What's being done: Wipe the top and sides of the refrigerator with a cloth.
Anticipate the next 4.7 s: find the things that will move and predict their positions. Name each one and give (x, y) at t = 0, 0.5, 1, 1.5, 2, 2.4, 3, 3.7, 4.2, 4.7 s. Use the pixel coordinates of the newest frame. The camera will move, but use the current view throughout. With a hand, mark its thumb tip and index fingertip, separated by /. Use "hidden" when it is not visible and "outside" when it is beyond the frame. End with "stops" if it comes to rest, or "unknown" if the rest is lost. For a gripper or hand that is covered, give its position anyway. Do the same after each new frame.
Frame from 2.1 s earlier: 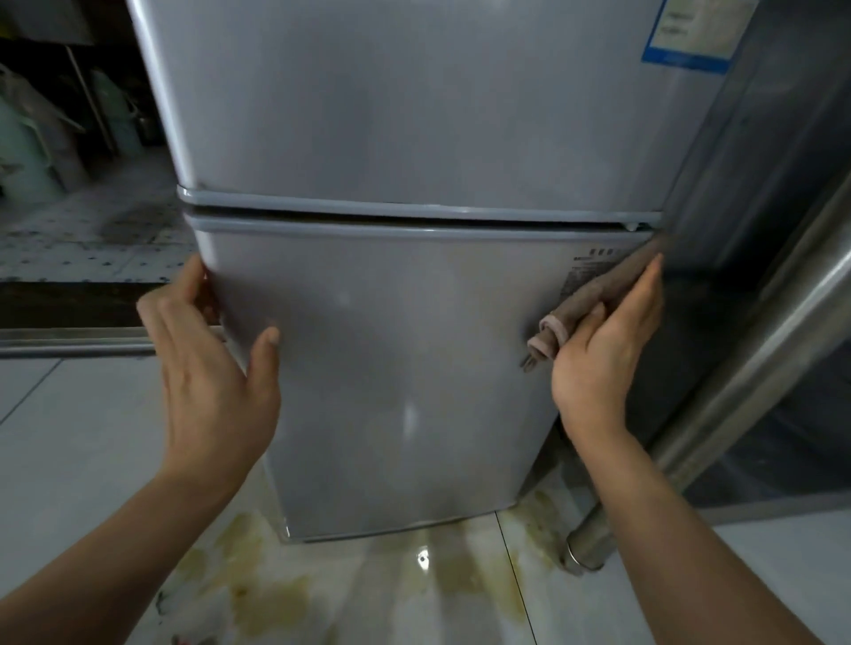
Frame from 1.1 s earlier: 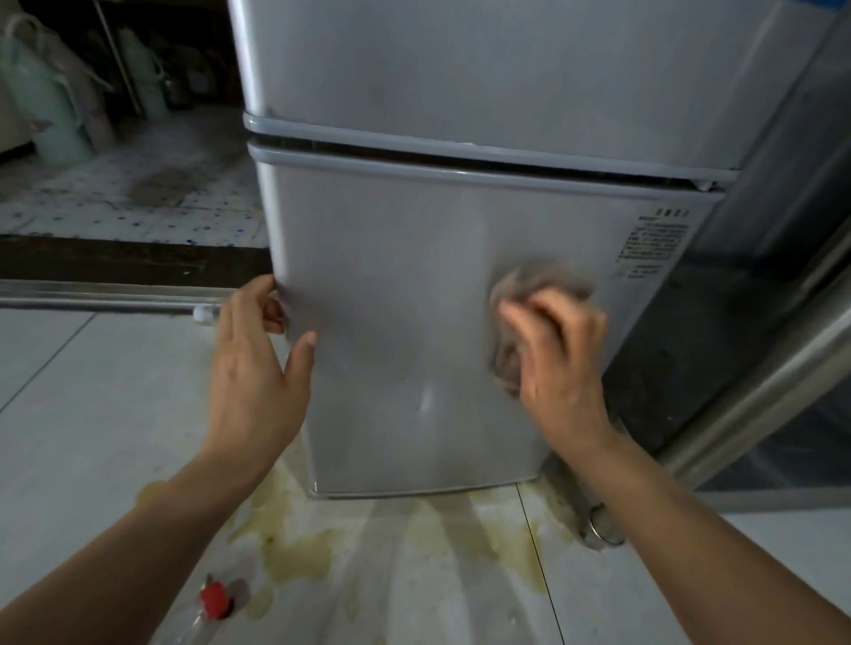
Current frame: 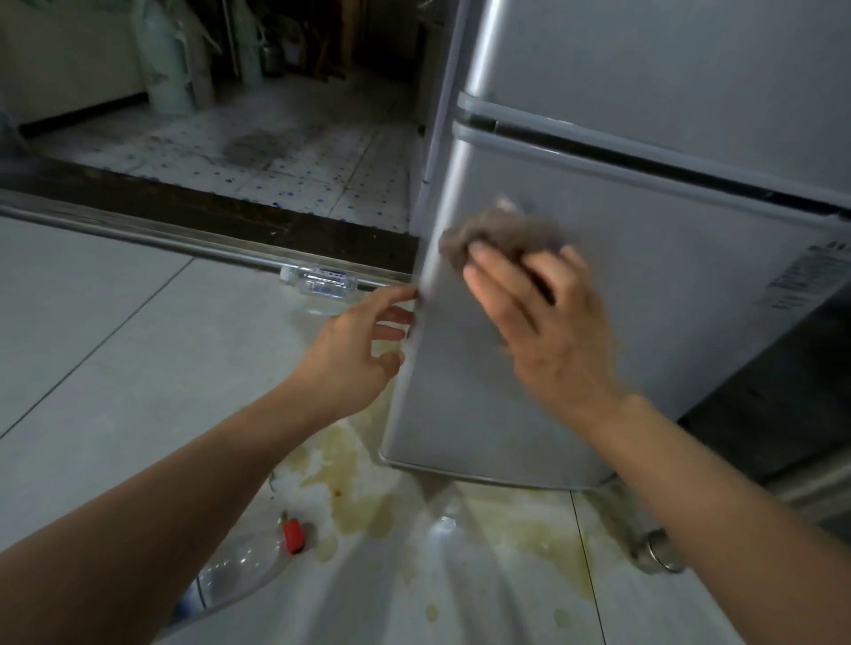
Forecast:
brown cleaning cloth: (499, 237) (407, 302) (487, 269) (542, 371) (567, 423) (632, 428) (614, 447) (530, 444) (459, 437) (409, 434)
left hand: (395, 351)/(418, 288) (348, 357)/(352, 299) (377, 373)/(385, 318) (418, 359)/(410, 332) (421, 356)/(405, 328) (415, 376)/(402, 353) (410, 390)/(400, 378) (411, 390)/(403, 379) (384, 409)/(399, 389) (369, 432)/(394, 392)
right hand: (510, 291)/(477, 257) (415, 335)/(392, 312) (496, 315)/(470, 285) (547, 380)/(544, 366) (585, 429)/(593, 417) (628, 432)/(657, 425) (634, 447)/(684, 422) (517, 470)/(531, 434) (469, 465)/(444, 449) (427, 461)/(402, 444)

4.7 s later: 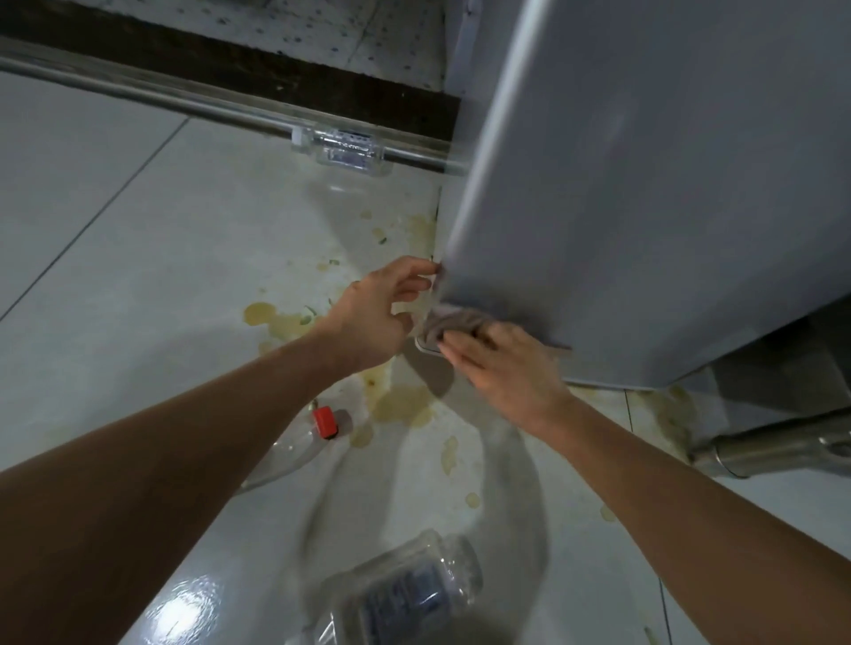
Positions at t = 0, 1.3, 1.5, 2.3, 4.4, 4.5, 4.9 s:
brown cleaning cloth: (452, 323) (528, 358) (455, 329) (563, 354) hidden (400, 356) (424, 406)
left hand: (407, 318)/(437, 272) (417, 331)/(435, 294) (405, 336)/(436, 300) (417, 341)/(433, 298) (394, 343)/(435, 284) (393, 338)/(435, 283) (365, 334)/(396, 278)
right hand: (473, 354)/(444, 334) (560, 391)/(522, 372) (479, 368)/(446, 347) (585, 384)/(560, 376) unknown

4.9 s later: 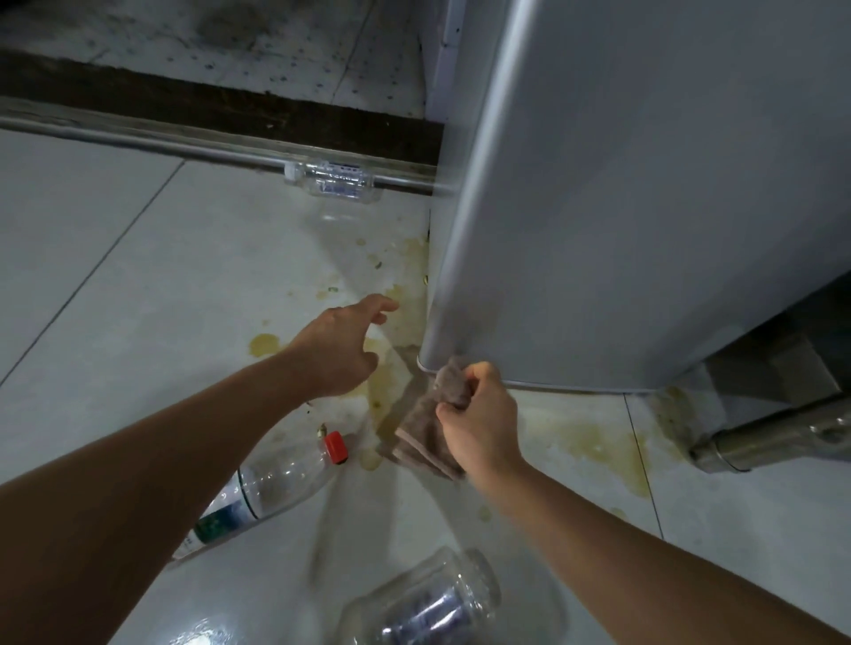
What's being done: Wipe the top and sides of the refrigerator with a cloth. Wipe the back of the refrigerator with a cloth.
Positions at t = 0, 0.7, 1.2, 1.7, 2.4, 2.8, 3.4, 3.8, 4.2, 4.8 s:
brown cleaning cloth: (432, 423) (748, 308) hidden hidden hidden hidden hidden hidden hidden hidden
left hand: (371, 356)/(396, 301) (400, 223)/(446, 149) unknown
right hand: (447, 403)/(458, 384) (797, 264)/(756, 198) unknown

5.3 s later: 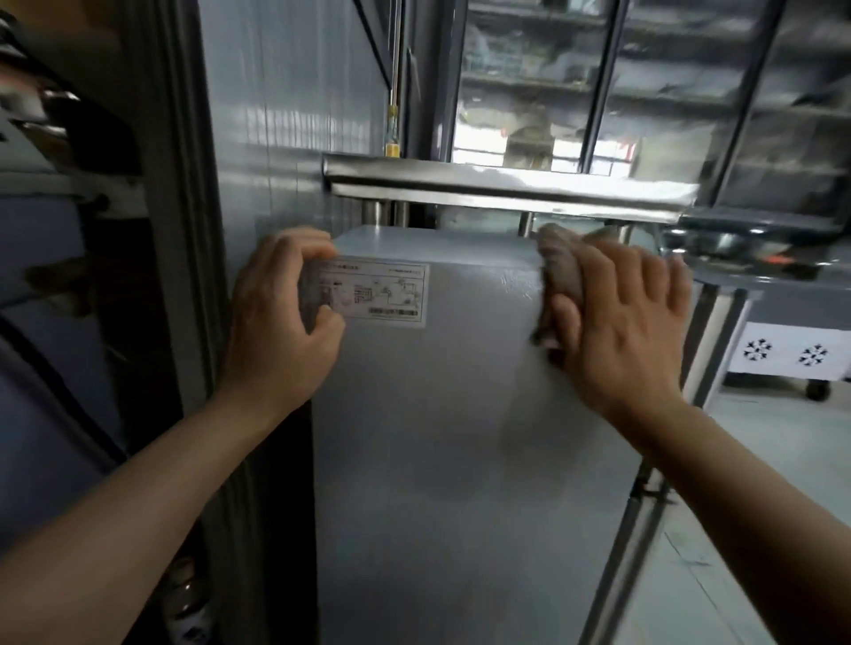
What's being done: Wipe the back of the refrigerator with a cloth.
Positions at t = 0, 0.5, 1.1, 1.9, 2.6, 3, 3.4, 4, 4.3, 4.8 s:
brown cleaning cloth: (558, 279) (307, 249) (319, 370) (502, 310) (604, 396) (713, 289) (648, 447) (548, 469) (566, 352) (487, 356)
left hand: (324, 305)/(329, 254) (262, 332)/(257, 243) (257, 349)/(258, 263) (410, 335)/(395, 249) (517, 331)/(521, 258) (518, 327)/(521, 257) (498, 375)/(515, 297) (446, 452)/(465, 379) (368, 479)/(371, 407) (352, 494)/(336, 412)
right hand: (560, 290)/(574, 253) (311, 282)/(309, 236) (353, 421)/(310, 395) (495, 389)/(494, 327) (582, 453)/(600, 397) (670, 333)/(732, 277) (621, 487)/(645, 441) (549, 534)/(533, 483) (524, 422)/(540, 359) (468, 424)/(474, 360)

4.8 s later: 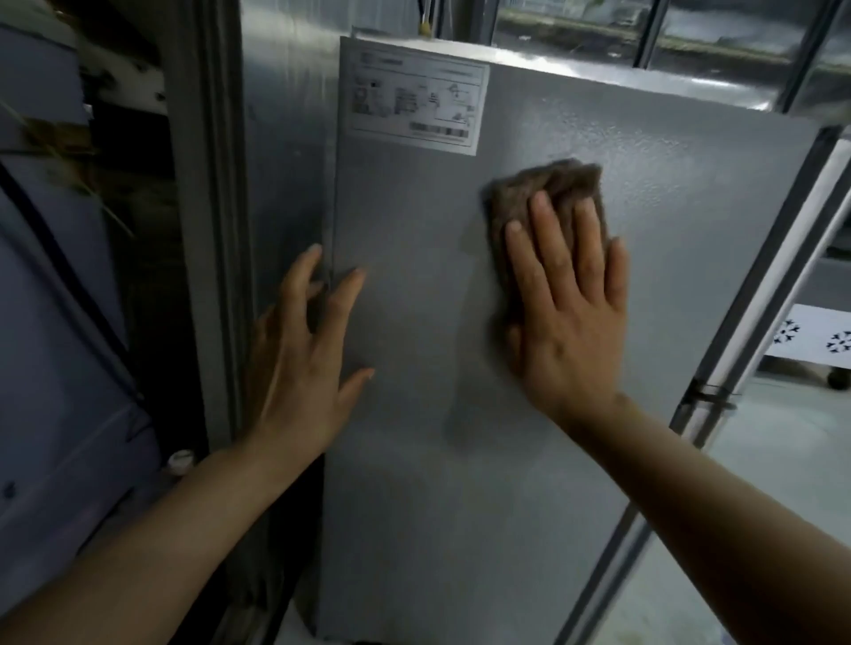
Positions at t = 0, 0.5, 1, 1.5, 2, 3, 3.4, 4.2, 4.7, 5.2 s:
brown cleaning cloth: (543, 206) (406, 226) (337, 183) (328, 440) (435, 454) (608, 360) (666, 386) (640, 434) (542, 454) (461, 483)
left hand: (368, 375)/(357, 273) (344, 382)/(304, 271) (286, 405)/(254, 304) (283, 446)/(263, 351) (366, 446)/(325, 345) (397, 414)/(317, 353) (382, 420)/(321, 353) (380, 473)/(319, 422) (377, 475)/(317, 426) (358, 488)/(323, 422)
right hand: (509, 293)/(525, 213) (408, 306)/(396, 236) (346, 274)/(323, 206) (392, 482)/(332, 459) (466, 504)/(433, 465) (606, 379)/(609, 363) (671, 413)/(667, 378) (642, 442)/(648, 433) (542, 493)/(536, 456) (489, 512)/(456, 483)

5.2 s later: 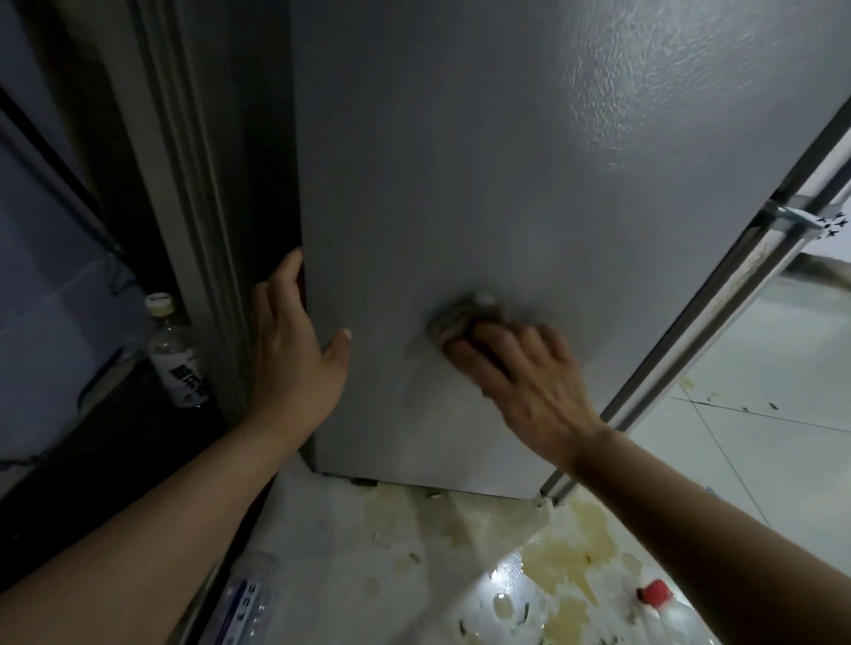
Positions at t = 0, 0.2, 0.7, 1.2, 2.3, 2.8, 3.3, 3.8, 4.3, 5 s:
brown cleaning cloth: (463, 323) (477, 256) (387, 260) (311, 255) (465, 382) (487, 416) (557, 438) (526, 425) (447, 417) (371, 463)
left hand: (346, 326)/(301, 246) (334, 349)/(305, 269) (316, 379)/(311, 300) (273, 390)/(269, 319) (340, 410)/(308, 333) (343, 410)/(304, 334) (346, 426)/(306, 344) (347, 447)/(310, 367) (340, 456)/(308, 378) (314, 470)/(308, 397)
right hand: (492, 355)/(456, 321) (461, 317)/(449, 261) (391, 320)/(364, 267) (327, 314)/(292, 267) (483, 407)/(456, 384) (530, 448)/(483, 425) (577, 475)/(549, 444) (546, 457)/(520, 432) (465, 449)/(438, 421) (416, 488)/(362, 472)

